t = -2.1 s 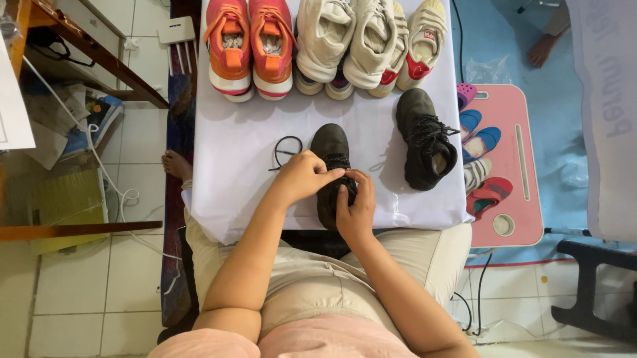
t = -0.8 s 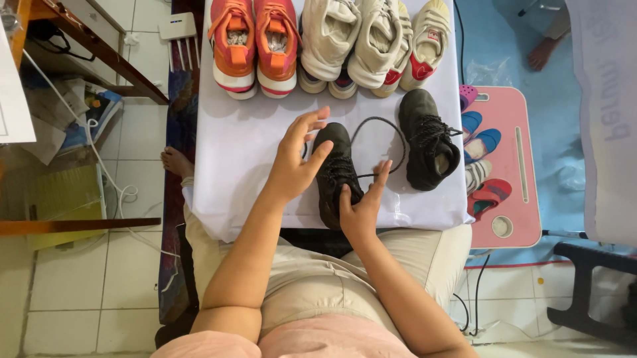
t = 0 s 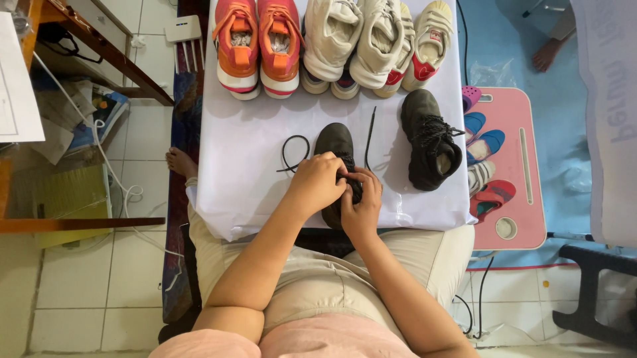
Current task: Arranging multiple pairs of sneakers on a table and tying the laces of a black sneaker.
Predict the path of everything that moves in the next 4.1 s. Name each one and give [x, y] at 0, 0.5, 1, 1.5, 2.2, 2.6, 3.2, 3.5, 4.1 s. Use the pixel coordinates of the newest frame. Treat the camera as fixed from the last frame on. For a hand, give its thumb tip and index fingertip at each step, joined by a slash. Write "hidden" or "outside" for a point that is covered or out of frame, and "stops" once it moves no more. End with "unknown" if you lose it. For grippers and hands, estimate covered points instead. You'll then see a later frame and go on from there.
black shoelace: [344, 171] [345, 169] [326, 162] [309, 172] [336, 168] [342, 172] [340, 172] [338, 167] [333, 164]
left hand: [342, 182]/[343, 178] [340, 170]/[338, 170] [286, 123]/[285, 123] [257, 127]/[251, 123] [343, 173]/[338, 165] [341, 178]/[341, 173] [339, 179]/[336, 180] [335, 170]/[331, 172] [291, 131]/[290, 142]
right hand: [349, 185]/[349, 178] [350, 184]/[352, 176] [351, 184]/[353, 175] [351, 185]/[351, 175] [351, 184]/[350, 177] [351, 185]/[351, 178] [351, 185]/[351, 179] [350, 185]/[345, 173] [349, 189]/[383, 163]

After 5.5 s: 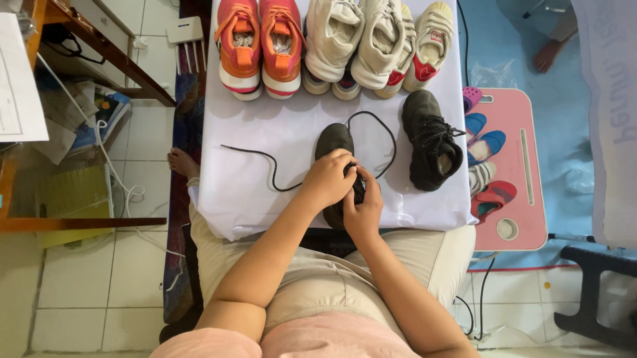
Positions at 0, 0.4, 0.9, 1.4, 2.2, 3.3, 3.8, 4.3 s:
black sneaker: [338, 173] [341, 177] [338, 182] [340, 185] [330, 201] [334, 168] stops
black shoelace: [350, 167] [349, 175] [340, 183] [340, 183] [340, 183] [340, 183] [335, 159] [337, 163]
left hand: [354, 170]/[356, 164] [341, 159]/[347, 159] [322, 189]/[324, 169] [324, 195]/[324, 174] [313, 223]/[312, 198] [311, 182]/[312, 166] [323, 156]/[319, 154] [321, 157]/[319, 157]
right hand: [353, 186]/[356, 169] [350, 186]/[357, 171] [353, 186]/[361, 175] [355, 188]/[360, 178] [352, 215]/[354, 204] [368, 182]/[365, 173] [364, 159]/[366, 170] [355, 150]/[356, 159]

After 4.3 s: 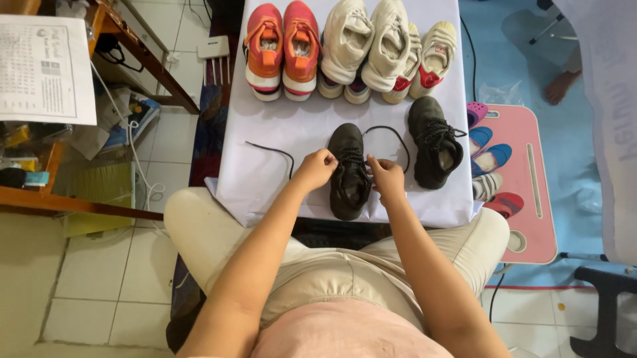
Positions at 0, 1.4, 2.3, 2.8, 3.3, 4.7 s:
black sneaker: [348, 171] [357, 161] [352, 171] [351, 169] [351, 170] [358, 142]
black shoelace: [351, 164] [362, 156] [356, 156] [351, 151] [352, 153] [355, 135]
left hand: [336, 163]/[334, 163] [352, 161]/[333, 154] [349, 149]/[330, 166] [326, 162]/[326, 159] [342, 159]/[342, 160] [337, 149]/[346, 150]
right hand: [367, 158]/[368, 167] [389, 161]/[386, 164] [381, 162]/[378, 166] [386, 151]/[384, 149] [370, 167]/[370, 165] [386, 166]/[386, 168]

